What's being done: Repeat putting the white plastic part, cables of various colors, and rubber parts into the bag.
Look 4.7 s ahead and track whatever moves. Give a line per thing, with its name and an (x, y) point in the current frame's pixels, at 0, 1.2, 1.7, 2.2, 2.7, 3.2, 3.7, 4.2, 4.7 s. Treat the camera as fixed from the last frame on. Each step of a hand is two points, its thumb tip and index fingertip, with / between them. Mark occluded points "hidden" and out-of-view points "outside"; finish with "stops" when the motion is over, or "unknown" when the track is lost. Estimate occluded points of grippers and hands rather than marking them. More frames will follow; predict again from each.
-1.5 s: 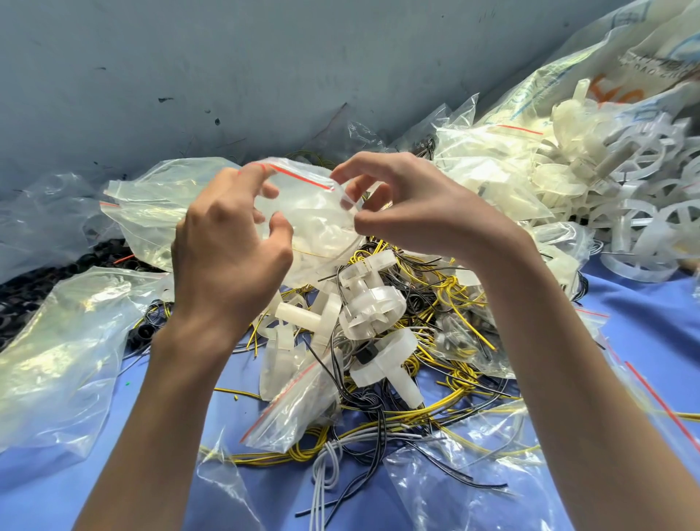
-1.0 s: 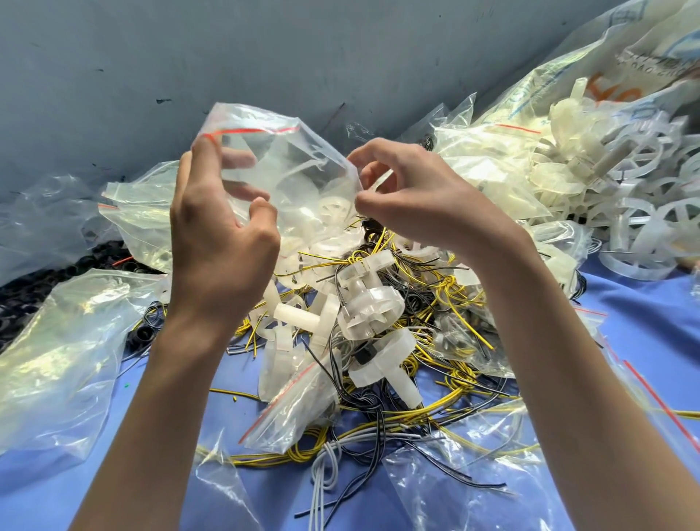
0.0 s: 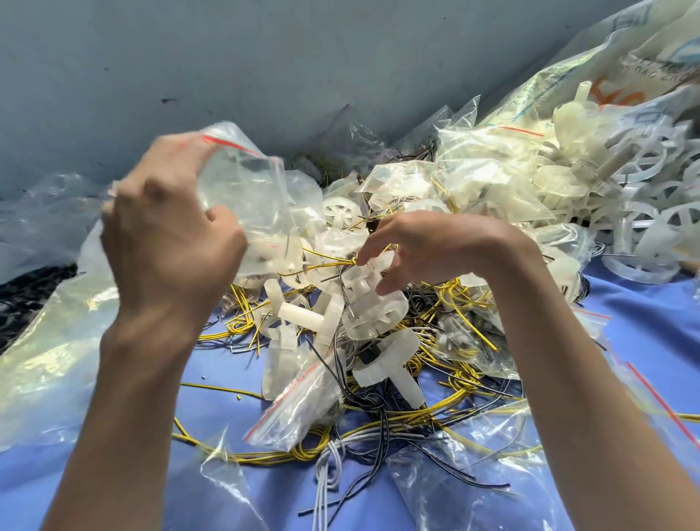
clear zip bag with red seal: (254, 203) (297, 240) (293, 238) (305, 231) (309, 237) (309, 238) (281, 217) (264, 207) (272, 213)
white plastic wheel with stem: (369, 270) (365, 212) (321, 208) (318, 235) (316, 244) (313, 256) (281, 253) (270, 250) (278, 254)
left hand: (203, 207)/(223, 132) (281, 246)/(289, 191) (274, 235)/(286, 189) (294, 251)/(305, 188) (295, 249)/(313, 192) (299, 237)/(312, 177) (252, 203)/(238, 132) (235, 194)/(208, 126) (237, 196)/(206, 131)
right hand: (368, 289)/(347, 259) (354, 205)/(369, 192) (341, 240)/(349, 220) (338, 263)/(338, 241) (330, 234)/(330, 234) (318, 225)/(311, 228) (322, 217)/(314, 221) (321, 259)/(315, 223) (368, 323)/(337, 292)

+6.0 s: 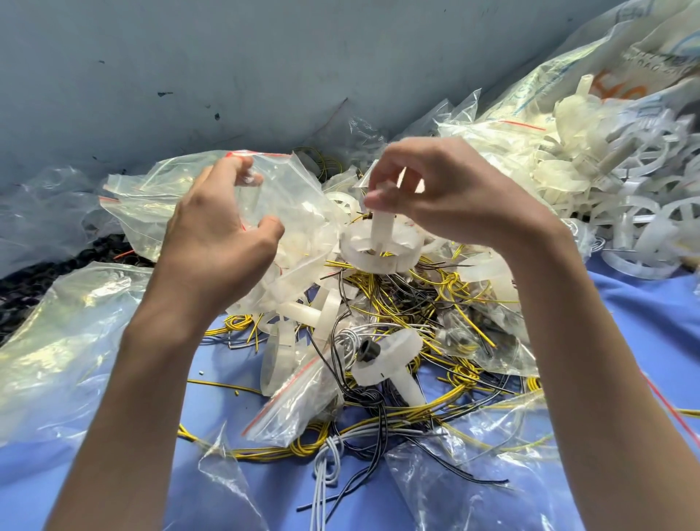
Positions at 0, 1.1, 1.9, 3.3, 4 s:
clear zip bag with red seal: (287, 224) (309, 229) (303, 222) (303, 221) (323, 249)
white plastic wheel with stem: (381, 239) (317, 234) (320, 235) (312, 234) hidden
knotted yellow cable bundle: hidden hidden hidden (373, 235) (363, 151)
left hand: (266, 214)/(256, 154) (305, 223)/(319, 149) (299, 210)/(283, 129) (280, 214)/(270, 135) (347, 194)/(354, 200)
right hand: (360, 196)/(368, 194) (327, 248)/(300, 213) (323, 254)/(298, 201) (369, 244)/(371, 237) (342, 145)/(360, 173)

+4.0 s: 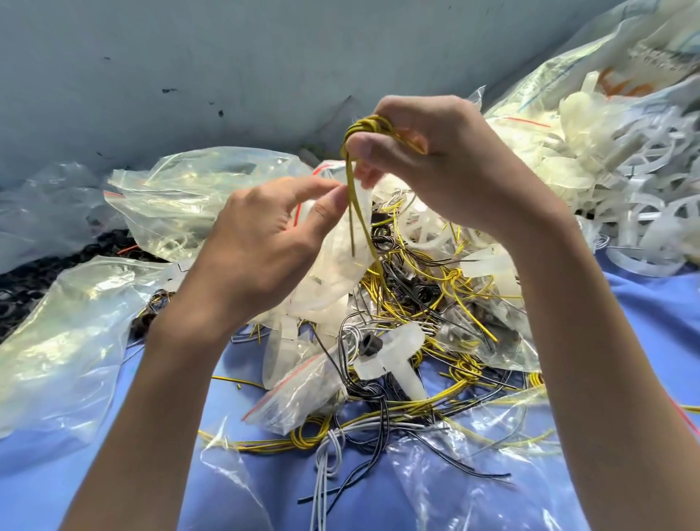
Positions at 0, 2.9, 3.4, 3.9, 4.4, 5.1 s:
clear zip bag with red seal: (326, 241) hidden (323, 236) (322, 247) (322, 255) (317, 243)
knotted yellow cable bundle: (366, 142) hidden (362, 142) (330, 229) (318, 209) (321, 195)

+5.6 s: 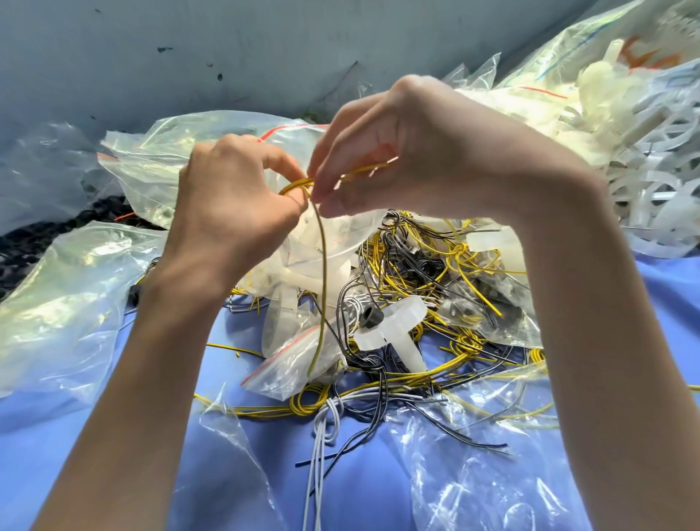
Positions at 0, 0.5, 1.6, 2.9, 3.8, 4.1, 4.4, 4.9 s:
clear zip bag with red seal: (315, 214) (310, 212) (319, 220) (314, 228) stops
knotted yellow cable bundle: (312, 184) (326, 189) (347, 242) (359, 265) (361, 258) (361, 259) stops
left hand: (305, 179)/(307, 164) (320, 178)/(319, 133) (325, 169)/(333, 138) (344, 178)/(345, 146) (333, 176)/(343, 146) (339, 180)/(345, 151) (330, 180)/(344, 150) (329, 185)/(346, 154)
right hand: (311, 208)/(302, 199) (322, 236)/(306, 219) (312, 215)/(386, 242) (317, 259)/(333, 269) (307, 239)/(311, 233) (304, 241)/(309, 233) stops

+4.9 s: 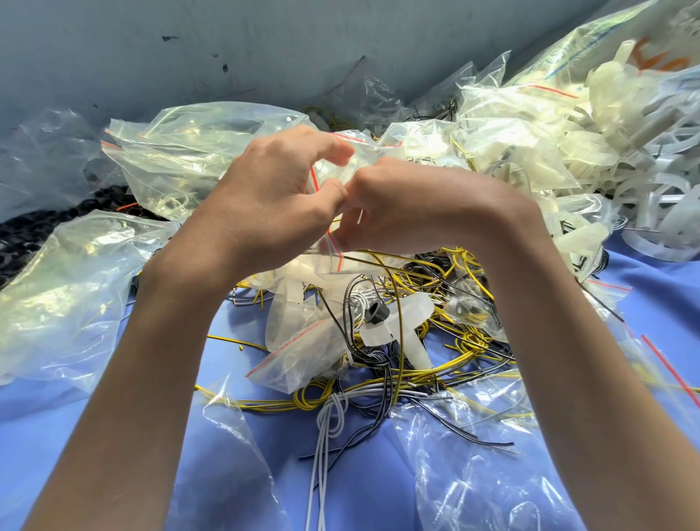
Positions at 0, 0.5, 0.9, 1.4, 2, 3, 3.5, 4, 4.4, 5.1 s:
clear zip bag with red seal: (323, 224) (319, 226) (318, 226) (323, 225) (335, 208) (350, 210) (350, 194) (304, 168) (249, 189) (224, 285)
knotted yellow cable bundle: (367, 258) (365, 263) (366, 261) (351, 228) (345, 224) (339, 219) (343, 200) (339, 186) (281, 199) (266, 277)
left hand: (341, 177)/(358, 146) (336, 178)/(358, 148) (341, 176)/(360, 148) (342, 163)/(356, 136) (326, 139)/(370, 100) (328, 253)/(333, 195) (328, 149)/(334, 147) (240, 103)/(278, 112) (164, 105)/(198, 108) (335, 182)/(345, 165)
right hand: (311, 237)/(322, 229) (310, 247)/(318, 238) (311, 249)/(318, 243) (346, 177)/(335, 186) (323, 257)/(365, 246) (332, 207)/(337, 189) (353, 188)/(358, 205) (349, 160)/(330, 148) (394, 81)/(386, 77) (408, 291)/(415, 282)

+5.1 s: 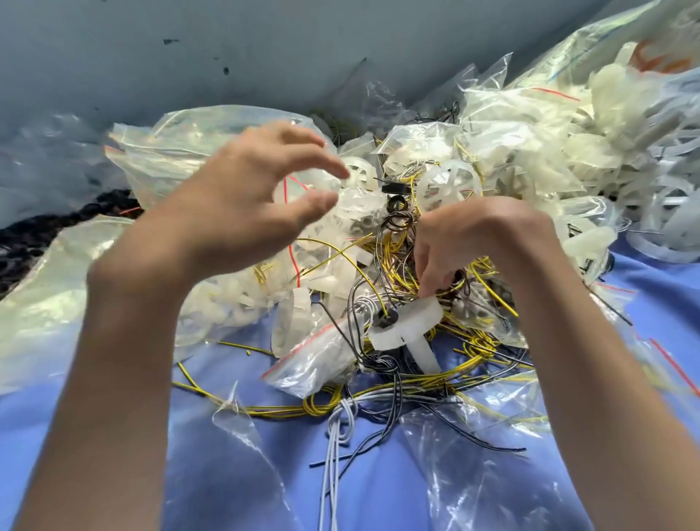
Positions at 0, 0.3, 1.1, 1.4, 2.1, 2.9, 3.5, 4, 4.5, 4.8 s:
clear zip bag with red seal: (246, 274) (246, 274) (246, 274) (246, 274) (246, 274) (246, 274) (246, 274) (246, 274) (237, 270) (266, 272)
knotted yellow cable bundle: (279, 268) (279, 268) (279, 268) (279, 268) (279, 268) (279, 268) (279, 268) (279, 268) (268, 274) (294, 274)
knotted grey cable bundle: hidden hidden (384, 228) (387, 220) (370, 186) (361, 149) (333, 121) (319, 183) (321, 228) hidden
loose yellow cable strands: hidden (395, 264) (421, 185) (419, 162) (390, 250) (390, 250) (390, 250) (390, 250) (390, 250) hidden
left hand: (346, 189)/(355, 172) (356, 213)/(372, 200) (399, 236)/(362, 209) (388, 248)/(375, 243) (359, 215)/(367, 207) (357, 161)/(342, 142) (361, 145)/(352, 133) (312, 230)/(313, 205) (250, 190)/(300, 203) (304, 147)/(354, 152)
right hand: (415, 296)/(422, 287) (413, 305)/(428, 300) (423, 142)/(411, 159) (450, 106)/(431, 128) (386, 171)/(402, 206) (396, 101)/(408, 139) (355, 107)/(350, 146) (352, 165)/(335, 178) (340, 198)/(332, 210) (314, 220)/(306, 238)

